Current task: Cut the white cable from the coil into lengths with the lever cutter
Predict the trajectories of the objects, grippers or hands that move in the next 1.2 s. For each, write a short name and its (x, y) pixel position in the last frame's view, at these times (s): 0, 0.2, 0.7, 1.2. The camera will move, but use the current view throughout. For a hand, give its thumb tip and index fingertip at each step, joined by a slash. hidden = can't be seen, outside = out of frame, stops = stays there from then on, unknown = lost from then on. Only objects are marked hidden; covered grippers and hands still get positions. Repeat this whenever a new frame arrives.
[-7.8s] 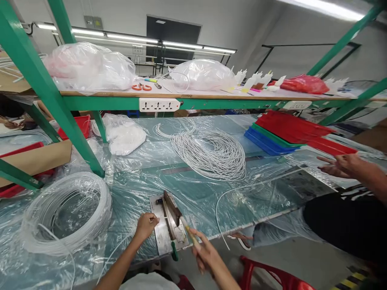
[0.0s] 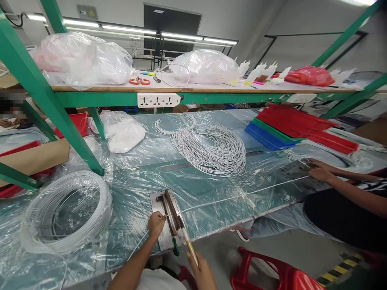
cutter lever with brass-coloured handle: (184, 230) (183, 237) (173, 176) (164, 166)
white cable strand: (165, 216) (163, 218) (144, 225) (135, 245)
left hand: (165, 216)/(162, 221) (166, 216)/(161, 222) (155, 219)/(151, 226) (134, 217)/(133, 220)
right hand: (185, 253)/(183, 257) (185, 258)/(182, 258) (184, 163)/(172, 167) (156, 199)/(153, 187)

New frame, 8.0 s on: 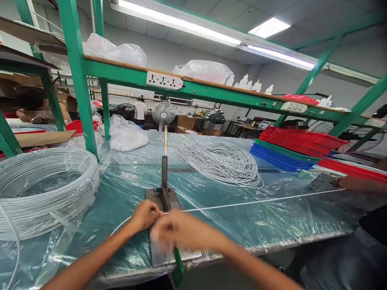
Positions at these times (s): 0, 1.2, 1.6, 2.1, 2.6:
cutter lever with brass-coloured handle: (165, 155) (180, 200) (183, 221) (183, 239) (179, 162)
white cable strand: (181, 211) (164, 212) (164, 213) (162, 212) hidden
right hand: (155, 233)/(153, 241) (214, 234)/(211, 233) (198, 246)/(204, 262) (190, 276)/(198, 280) (194, 133)/(184, 143)

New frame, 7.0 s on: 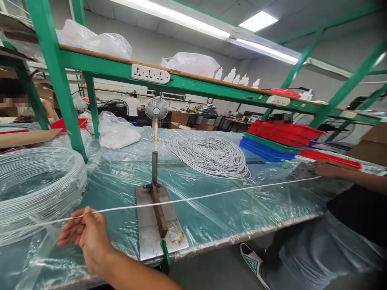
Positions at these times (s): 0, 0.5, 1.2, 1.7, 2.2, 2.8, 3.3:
cutter lever with brass-coloured handle: (155, 150) (155, 150) (155, 150) (167, 151) (179, 206) (180, 215) (179, 224)
white cable strand: (121, 209) (124, 209) (151, 214) (151, 209) (153, 211) (152, 210) (109, 213)
right hand: (89, 199)/(71, 217) (85, 205)/(77, 219) (158, 132)/(156, 138) (175, 129)/(166, 140) (179, 222)/(180, 212) (178, 245)/(177, 233) (175, 263)/(175, 246)

